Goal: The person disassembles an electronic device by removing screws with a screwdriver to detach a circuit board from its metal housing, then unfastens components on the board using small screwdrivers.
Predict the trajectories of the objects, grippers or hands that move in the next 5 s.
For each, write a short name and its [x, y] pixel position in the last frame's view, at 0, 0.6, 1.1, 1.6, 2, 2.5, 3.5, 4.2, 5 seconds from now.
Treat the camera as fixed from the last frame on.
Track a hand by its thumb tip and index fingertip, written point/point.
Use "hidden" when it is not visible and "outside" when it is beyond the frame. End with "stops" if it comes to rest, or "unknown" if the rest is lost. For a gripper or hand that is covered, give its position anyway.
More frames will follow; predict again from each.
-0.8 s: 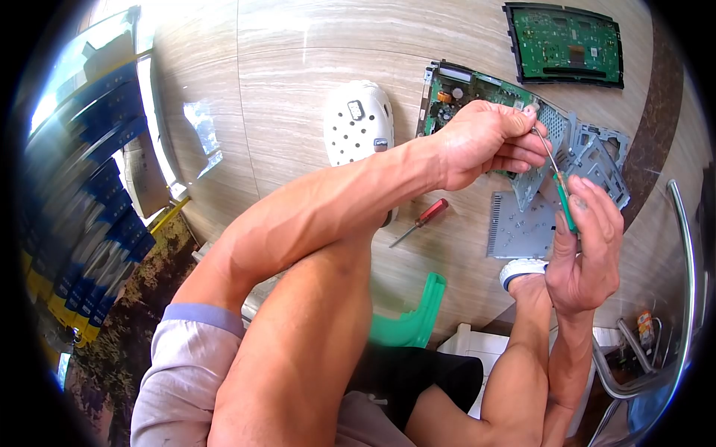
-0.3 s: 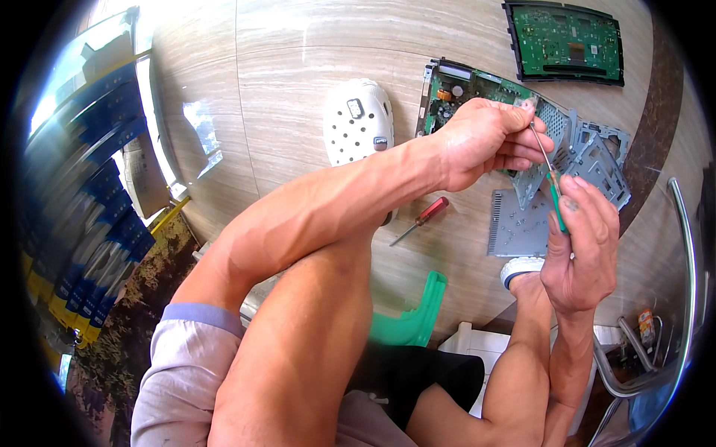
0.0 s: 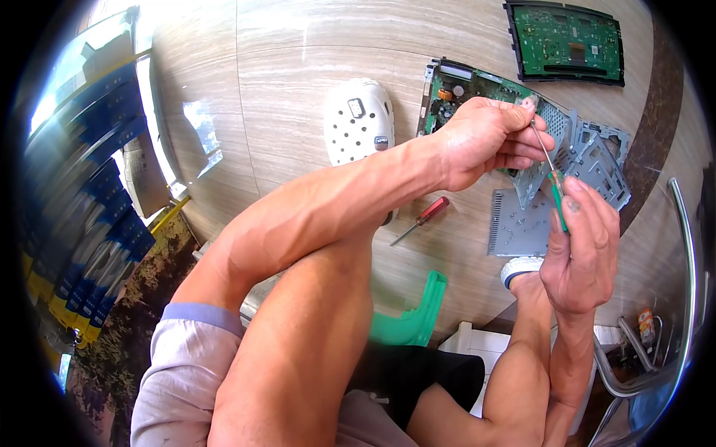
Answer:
green-handled screwdriver: [555, 180] [562, 176] [575, 174] [576, 170] [584, 176] [585, 179] [605, 197] [589, 203] [584, 202]
small metal component: [533, 102] [531, 99] [532, 99] [533, 102] [538, 112] [540, 112] [555, 121] [549, 133] [550, 133]
left hand: [532, 100]/[542, 128] [528, 96]/[541, 126] [534, 99]/[543, 128] [533, 105]/[540, 132] [538, 116]/[539, 144] [540, 113]/[540, 144] [552, 127]/[553, 155] [549, 137]/[545, 165] [549, 140]/[542, 165]
right hand: [557, 208]/[569, 199] [566, 204]/[583, 190] [579, 202]/[599, 185] [583, 198]/[602, 180] [596, 201]/[612, 184] [592, 199]/[611, 188] [613, 216]/[634, 192] [580, 212]/[608, 199] [580, 212]/[605, 202]

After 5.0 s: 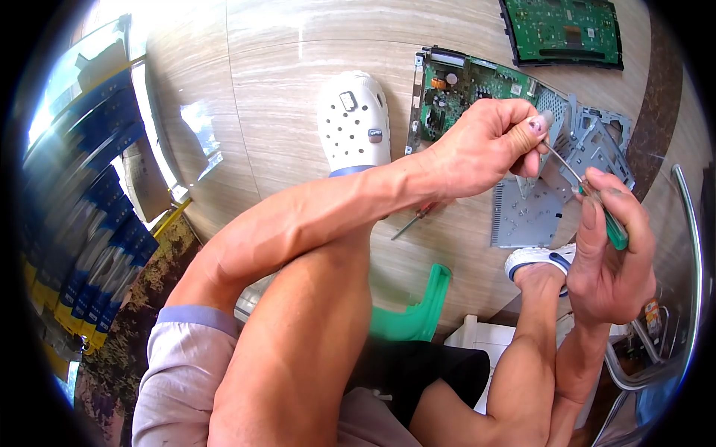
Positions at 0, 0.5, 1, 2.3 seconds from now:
left hand: [547, 124]/[541, 151] [551, 135]/[540, 160] [551, 128]/[544, 156] [548, 108]/[552, 140]
right hand: [582, 199]/[608, 187] [581, 205]/[610, 193] [578, 208]/[606, 196] [570, 216]/[616, 198]

